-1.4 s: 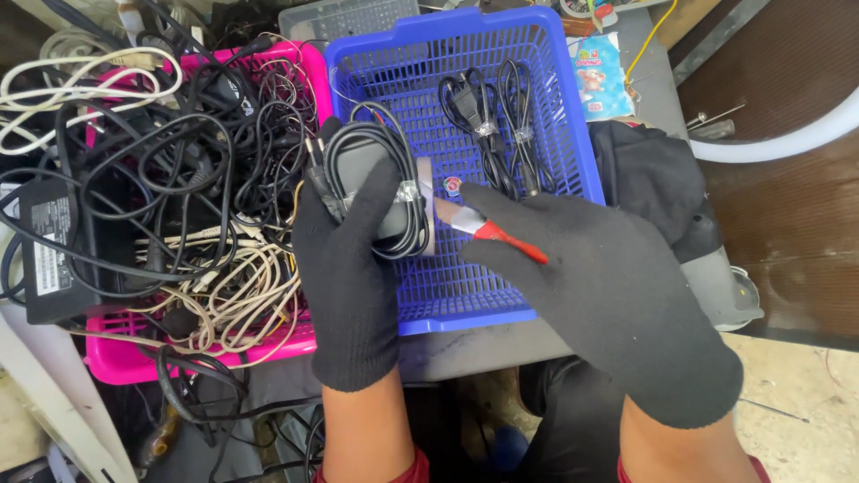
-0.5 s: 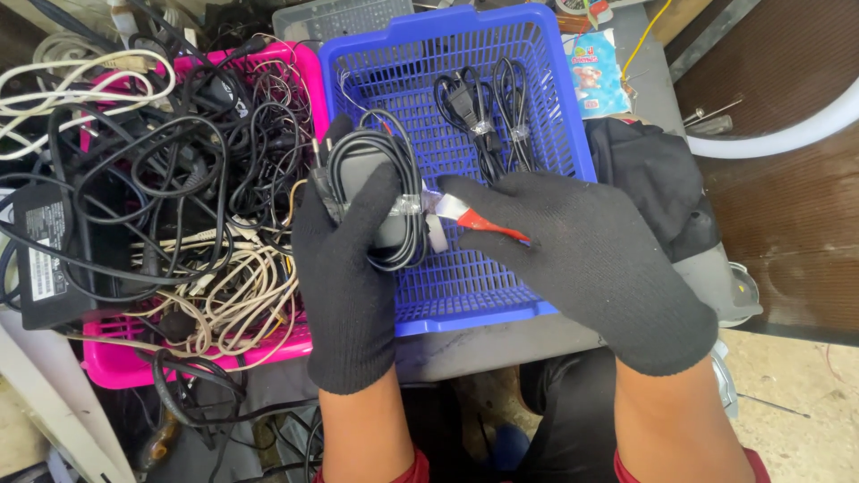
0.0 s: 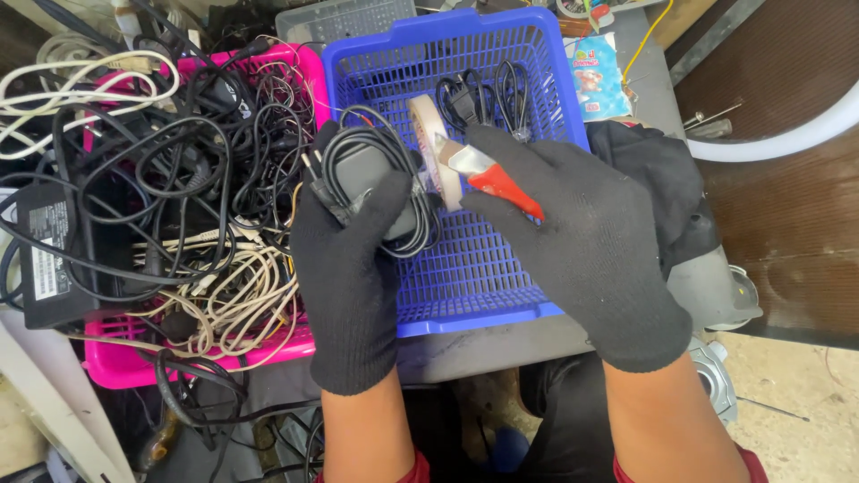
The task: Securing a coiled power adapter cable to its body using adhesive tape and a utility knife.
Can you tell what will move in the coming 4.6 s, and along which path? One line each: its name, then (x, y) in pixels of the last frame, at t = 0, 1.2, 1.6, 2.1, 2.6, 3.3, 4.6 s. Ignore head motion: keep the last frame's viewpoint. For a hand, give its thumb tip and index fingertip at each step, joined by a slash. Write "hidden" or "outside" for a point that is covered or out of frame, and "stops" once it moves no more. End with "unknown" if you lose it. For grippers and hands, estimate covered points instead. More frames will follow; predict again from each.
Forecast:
red utility knife: (505, 186) (470, 204) (464, 204) (478, 206) (495, 210) (482, 226) (499, 221)
roll of clear tape: (435, 152) (423, 183) (426, 176) (454, 157) (452, 170) (441, 188) (436, 211)
left hand: (396, 178)/(362, 137) (378, 175)/(320, 120) (387, 175)/(361, 141) (389, 206)/(386, 159) (398, 175)/(400, 148) (383, 182)/(379, 155) (378, 183)/(368, 155)
right hand: (472, 193)/(474, 136) (449, 210)/(444, 159) (457, 208)/(442, 146) (474, 226)/(462, 131) (473, 228)/(466, 135) (457, 240)/(440, 194) (468, 200)/(487, 234)

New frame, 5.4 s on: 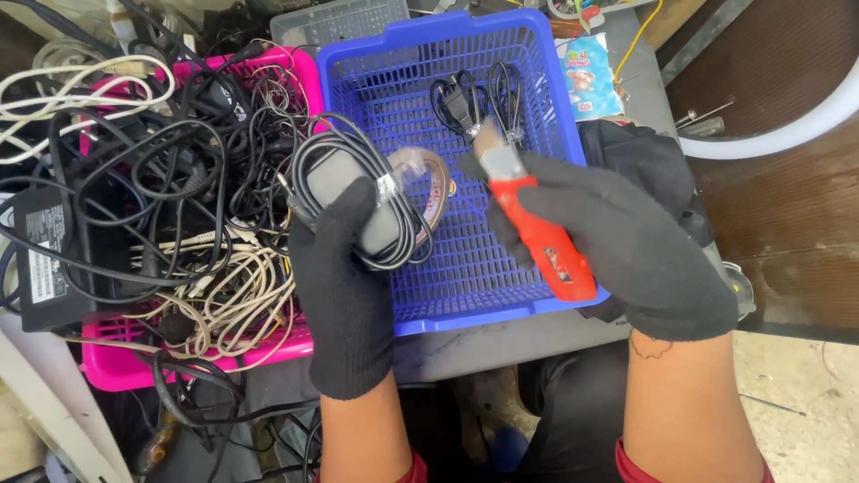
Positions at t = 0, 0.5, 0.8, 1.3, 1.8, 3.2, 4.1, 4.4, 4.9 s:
black power adapter with coiled cable: (352, 199) (359, 200) (364, 208) (387, 208) (382, 218) (380, 218) (386, 223) (395, 229) (394, 215)
red utility knife: (533, 219) (504, 207) (525, 173) (535, 177) (532, 170) (522, 245) (509, 220) (517, 226) (505, 213)
roll of clear tape: (417, 195) (414, 185) (437, 201) (470, 213) (478, 191) (449, 219) (442, 205) (454, 204) (454, 217)
left hand: (363, 195)/(353, 167) (363, 192)/(352, 161) (390, 228)/(370, 204) (379, 188)/(392, 173) (426, 208)/(408, 184) (418, 203)/(396, 169) (420, 214)/(415, 179) (455, 231)/(417, 202) (445, 206)/(415, 171)
right hand: (519, 205)/(484, 204) (497, 175)/(488, 184) (469, 186)/(494, 186) (488, 191)/(512, 198) (509, 181)/(516, 191) (472, 258)/(483, 255) (474, 237)/(489, 190) (478, 242)/(493, 224) (476, 228)/(467, 184)

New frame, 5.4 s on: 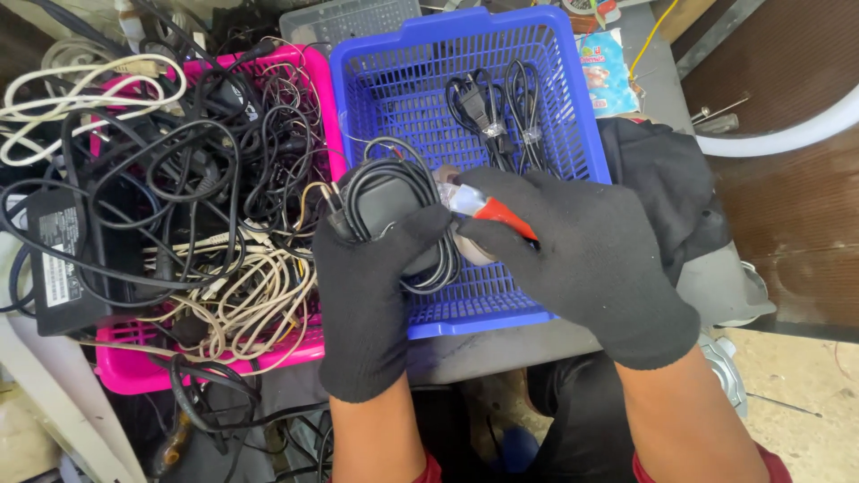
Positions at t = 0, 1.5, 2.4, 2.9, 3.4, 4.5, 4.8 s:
black power adapter with coiled cable: (396, 221) (387, 228) (372, 223) (381, 229) (393, 225) stops
red utility knife: (502, 216) (524, 205) (553, 172) (515, 206) (505, 207) (515, 215) (515, 215)
roll of clear tape: (463, 217) (459, 232) (504, 149) (469, 220) stops
left hand: (443, 211)/(417, 183) (429, 218)/(412, 197) (405, 216)/(407, 184) (410, 215)/(419, 184) (436, 221)/(385, 173) (424, 210)/(380, 172) (423, 212)/(387, 173)
right hand: (466, 222)/(463, 176) (483, 228)/(516, 234) (499, 198)/(539, 214) (479, 212)/(505, 235) (513, 177)/(499, 154) (485, 202)/(485, 202) (471, 206)/(463, 204)

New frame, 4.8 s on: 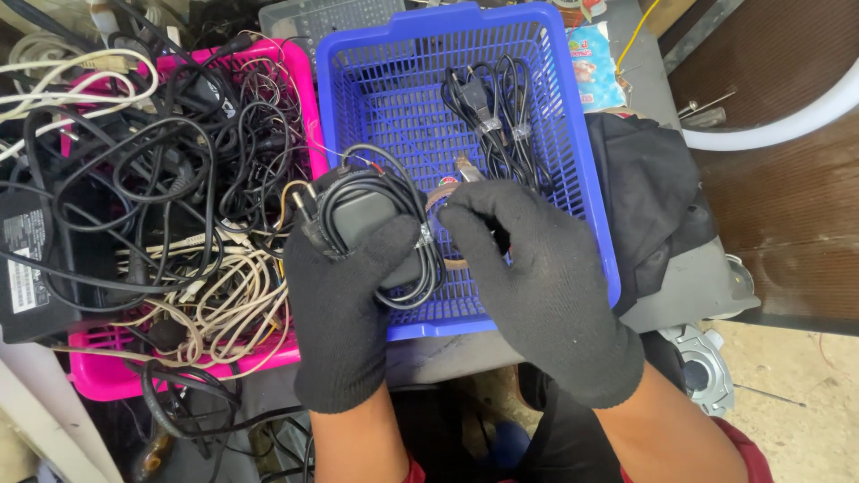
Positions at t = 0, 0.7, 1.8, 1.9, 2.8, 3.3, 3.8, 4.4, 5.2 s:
black power adapter with coiled cable: (376, 235) (389, 233) (397, 240) (394, 223) (440, 192) (503, 186) (487, 218) (424, 213) (438, 183)
left hand: (409, 223)/(371, 182) (368, 198)/(373, 186) (341, 193)/(386, 232) (345, 186)/(382, 199) (404, 212)/(372, 134) (428, 210)/(389, 156) (471, 245)/(413, 141) (412, 196)/(378, 159) (441, 208)/(412, 156)
right hand: (458, 215)/(450, 213) (451, 222)/(441, 229) (471, 205)/(448, 166) (477, 201)/(449, 171) (459, 195)/(456, 121) (492, 219)/(470, 200) (498, 223)/(483, 260) (460, 208)/(446, 172) (483, 171)/(470, 117)

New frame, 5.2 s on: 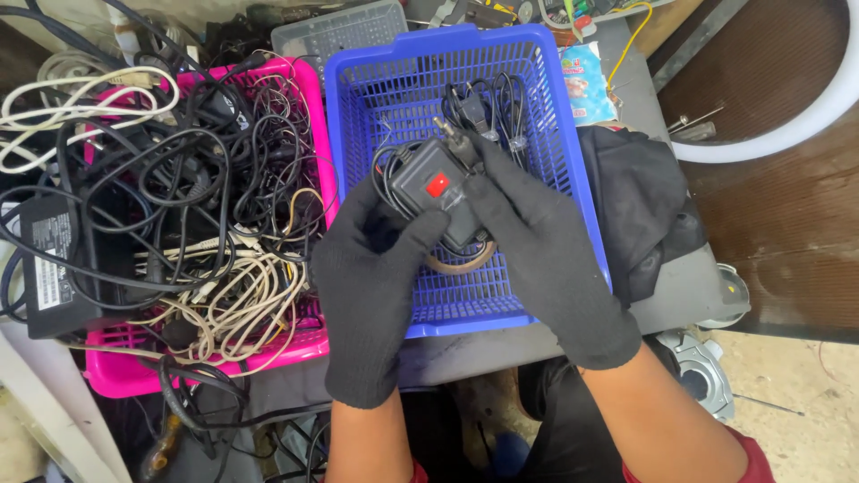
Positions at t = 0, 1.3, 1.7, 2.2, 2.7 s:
black power adapter with coiled cable: (436, 192) (484, 155) (412, 135) (376, 141) (379, 138)
left hand: (438, 214)/(411, 166) (467, 226)/(463, 275) (488, 240)/(464, 295) (485, 246)/(456, 297) (499, 240)/(456, 298)
right hand: (478, 180)/(466, 130) (504, 172)/(493, 131) (415, 139)/(420, 121) (374, 135)/(402, 125) (377, 171)/(405, 130)

